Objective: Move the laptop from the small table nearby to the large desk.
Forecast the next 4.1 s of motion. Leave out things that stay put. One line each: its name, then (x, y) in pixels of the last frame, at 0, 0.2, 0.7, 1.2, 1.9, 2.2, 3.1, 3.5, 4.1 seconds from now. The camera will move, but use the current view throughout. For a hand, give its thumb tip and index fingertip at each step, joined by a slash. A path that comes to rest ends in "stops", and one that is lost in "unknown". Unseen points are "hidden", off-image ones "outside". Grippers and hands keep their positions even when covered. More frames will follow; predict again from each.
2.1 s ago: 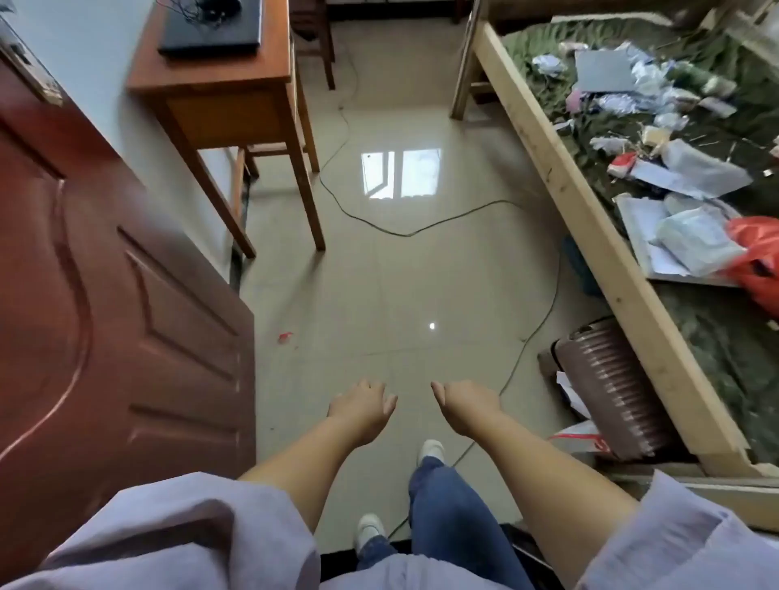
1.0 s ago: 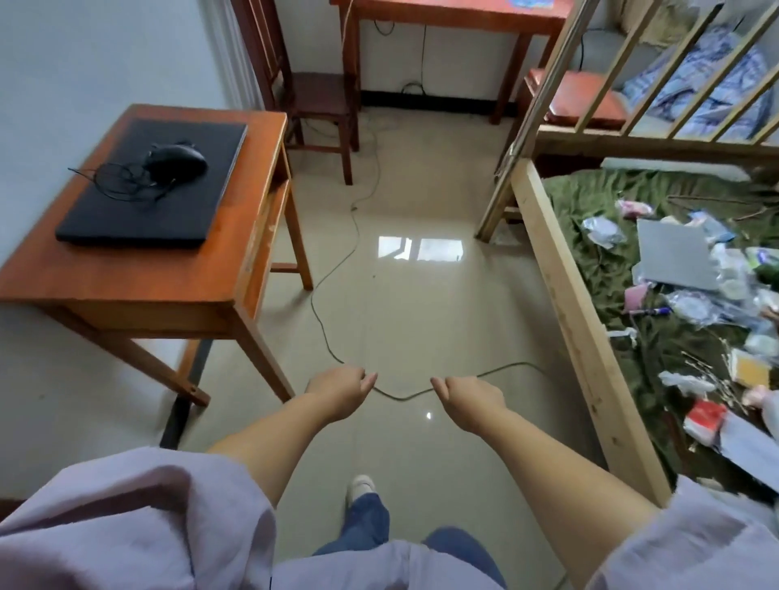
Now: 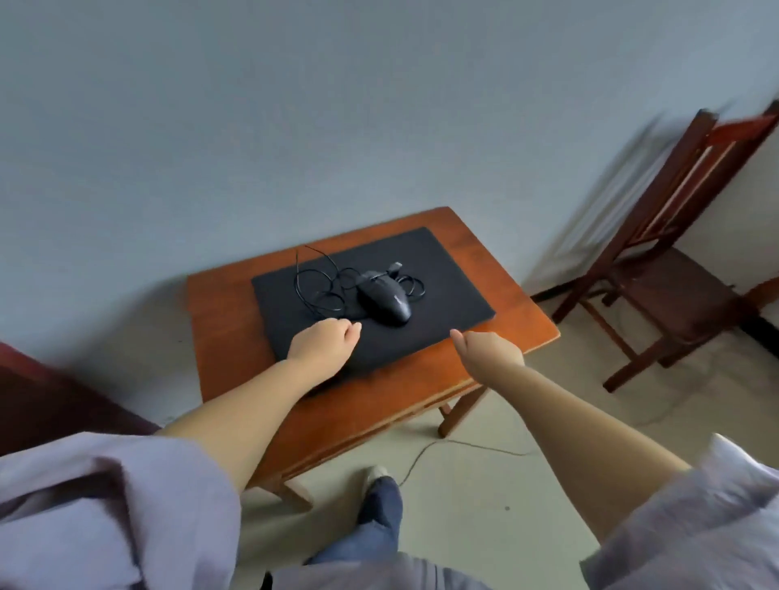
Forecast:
black laptop: (371, 304) (371, 304) (375, 314) (380, 310) (636, 387) outside outside outside outside
black wired USB mouse: (383, 297) (383, 297) (383, 297) (390, 296) (666, 385) outside outside outside outside
left hand: (355, 320)/(341, 347) (301, 290)/(292, 318) (264, 308)/(249, 328) (261, 281)/(261, 314) (564, 277)/(537, 300) (700, 341)/(657, 350) outside outside outside
right hand: (461, 333)/(469, 359) (453, 285)/(449, 295) (447, 260)/(457, 265) (461, 255)/(466, 279) outside/(771, 458) outside outside outside outside

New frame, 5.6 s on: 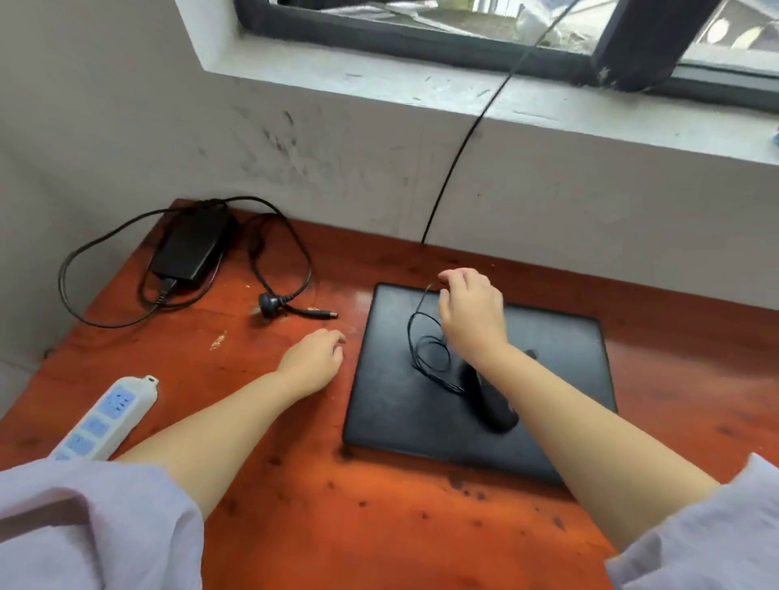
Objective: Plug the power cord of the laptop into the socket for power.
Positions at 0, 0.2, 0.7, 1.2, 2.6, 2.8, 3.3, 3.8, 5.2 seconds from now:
black laptop: (481, 383) (481, 383) (482, 387) (473, 379) (466, 377) (466, 376) (435, 378) stops
black power cord with mains plug: (270, 304) (270, 304) (270, 304) (270, 304) (270, 304) (270, 304) (284, 303) (188, 328) (106, 391)
black charger cable with barrel connector: (316, 314) (320, 310) (330, 299) (355, 280) (344, 288) (347, 289) (301, 312) (237, 345) (237, 345)
left hand: (337, 348)/(344, 339) (323, 321)/(332, 310) (327, 301)/(330, 297) (358, 282)/(367, 278) (363, 301)/(359, 298) (359, 300)/(362, 297) (290, 359)/(306, 343) (150, 421)/(121, 389) (122, 433)/(89, 411)
right hand: (447, 290)/(445, 276) (385, 283)/(383, 273) (373, 277)/(392, 287) (384, 264)/(393, 286) (385, 280)/(395, 294) (388, 283)/(391, 290) (306, 278)/(318, 291) (188, 314)/(197, 324) (92, 390)/(109, 379)

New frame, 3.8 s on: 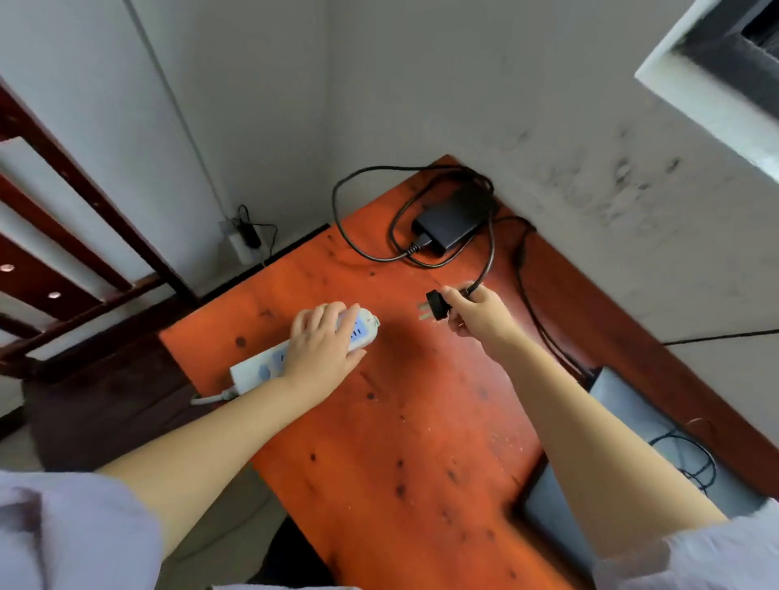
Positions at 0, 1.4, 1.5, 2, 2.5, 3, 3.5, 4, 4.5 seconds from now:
black power cord with mains plug: (441, 303) (349, 322) (347, 323) (348, 328) (349, 324) (354, 324) (347, 318) (349, 320) (361, 317)
left hand: (357, 358)/(349, 315) (335, 356)/(316, 317) stops
right hand: (445, 289)/(446, 302) (343, 310)/(360, 309) (341, 310)/(356, 308) (345, 317)/(360, 318) (344, 305)/(359, 306) (355, 307)/(368, 311) (339, 301)/(354, 299) (343, 303)/(358, 304) (364, 298)/(368, 302)

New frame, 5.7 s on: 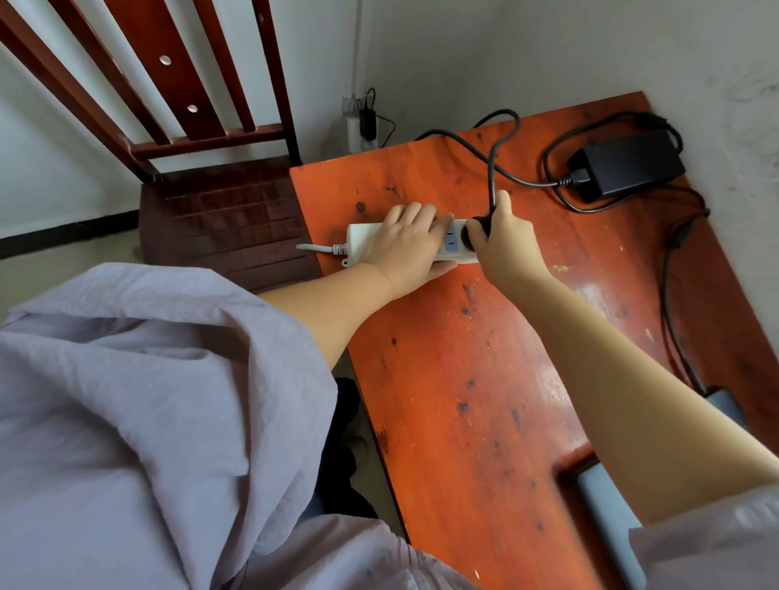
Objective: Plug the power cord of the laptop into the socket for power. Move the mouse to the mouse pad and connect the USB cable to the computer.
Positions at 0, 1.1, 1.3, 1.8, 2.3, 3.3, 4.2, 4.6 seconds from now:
black power cord with mains plug: (476, 232) (501, 230) hidden hidden hidden hidden hidden hidden
left hand: (449, 256)/(445, 209) (679, 477)/(731, 460) (727, 534)/(767, 507) outside outside outside outside outside
right hand: (473, 222)/(486, 220) (755, 587)/outside (717, 583)/outside outside outside outside outside outside

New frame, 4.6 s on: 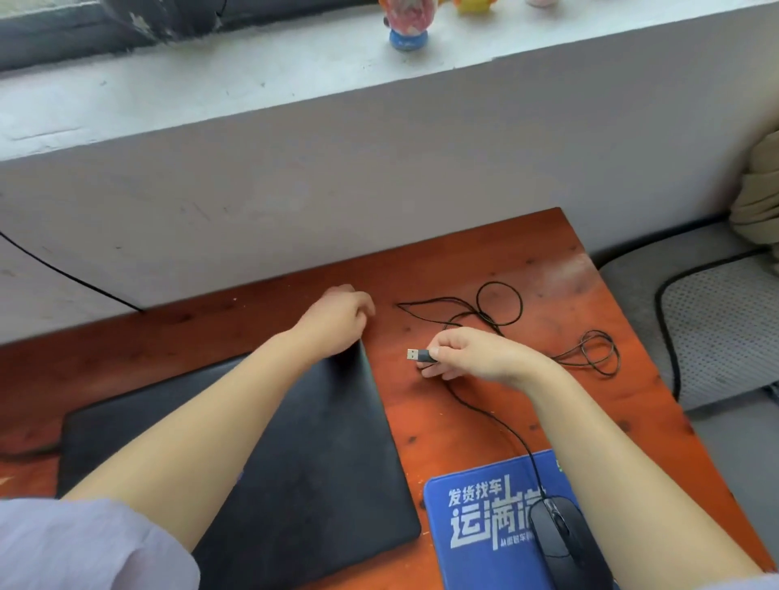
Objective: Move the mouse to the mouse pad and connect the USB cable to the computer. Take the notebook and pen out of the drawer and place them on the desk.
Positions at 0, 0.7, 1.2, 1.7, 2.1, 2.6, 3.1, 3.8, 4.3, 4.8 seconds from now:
black laptop: (243, 474) (254, 485) (246, 496) (248, 501) (251, 484) (256, 470) (224, 493) (224, 493) hidden hidden
left hand: (356, 313)/(370, 317) (350, 310)/(333, 327) (339, 306)/(325, 324) (343, 309)/(326, 326) (358, 317)/(344, 332) (366, 322)/(355, 324) (350, 410)/(358, 386) outside outside outside
right hand: (430, 349)/(425, 365) (402, 352)/(385, 347) (377, 363)/(364, 349) (362, 356)/(353, 340) (375, 385)/(381, 387) (377, 407)/(385, 410) (440, 461)/(444, 455) outside outside outside

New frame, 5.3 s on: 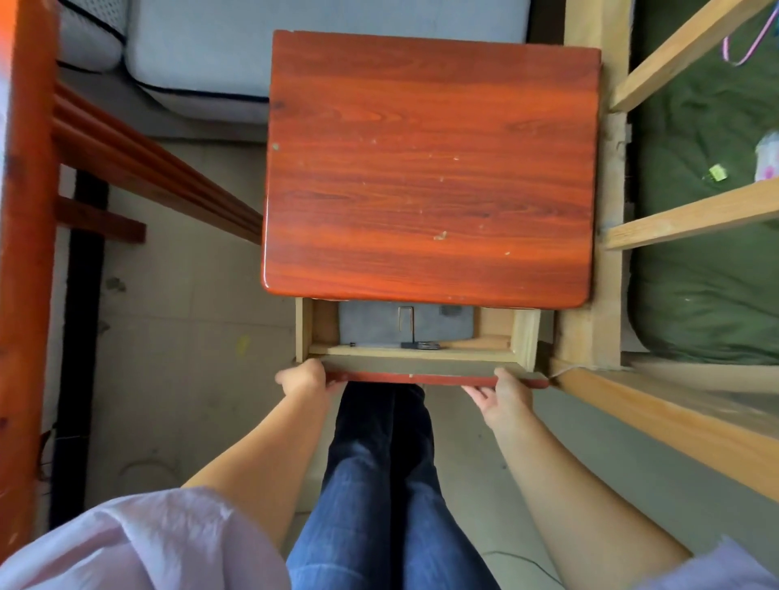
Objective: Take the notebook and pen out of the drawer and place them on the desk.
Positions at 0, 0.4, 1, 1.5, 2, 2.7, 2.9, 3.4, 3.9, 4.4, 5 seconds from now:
wooden nightstand drawer: (417, 347) (413, 348) (413, 344) (413, 344) (413, 344) (413, 340) (415, 342) (417, 306) (414, 297) (414, 297) hidden
gray ring-bound notebook: (404, 322) (404, 322) (396, 322) (413, 334) (406, 391) (407, 419) (410, 417) (416, 350) (414, 373) (115, 303) hidden
pen with black cap: (411, 346) (411, 346) (404, 343) (468, 367) (538, 402) (458, 400) (471, 409) (492, 340) (538, 308) (511, 167) outside
left hand: (321, 370)/(301, 367) (317, 372)/(315, 369) (350, 308)/(346, 308) (385, 324)/(378, 319) (368, 398)/(373, 393) (391, 423)/(403, 408) (390, 420)/(406, 407) (391, 348)/(413, 331) (398, 367)/(394, 363) (81, 326)/(102, 293) unknown
right hand: (490, 371)/(497, 371) (480, 376)/(474, 376) (418, 345)/(417, 338) (481, 385)/(485, 391) (530, 408)/(518, 400) (457, 401)/(453, 385) (464, 410)/(460, 389) (476, 344)/(477, 322) (517, 295)/(494, 289) (458, 111)/(410, 124) outside

